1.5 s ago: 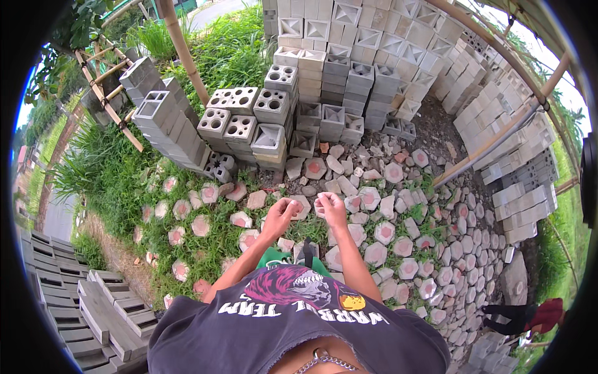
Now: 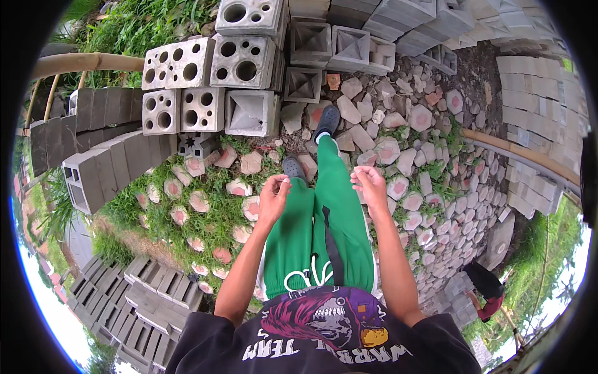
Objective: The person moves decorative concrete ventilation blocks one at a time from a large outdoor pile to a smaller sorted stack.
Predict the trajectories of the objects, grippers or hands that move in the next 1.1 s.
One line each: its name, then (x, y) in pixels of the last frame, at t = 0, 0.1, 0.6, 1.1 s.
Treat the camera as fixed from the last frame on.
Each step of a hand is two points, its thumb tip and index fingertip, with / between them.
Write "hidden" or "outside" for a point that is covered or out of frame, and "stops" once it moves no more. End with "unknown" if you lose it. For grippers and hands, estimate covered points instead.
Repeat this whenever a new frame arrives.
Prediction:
left hand: (288, 180)/(287, 178) (292, 167)/(290, 167) (307, 69)/(302, 75) (340, 56)/(333, 63)
right hand: (359, 170)/(356, 171) (358, 152)/(356, 155) (350, 78)/(355, 80) (356, 60)/(368, 66)

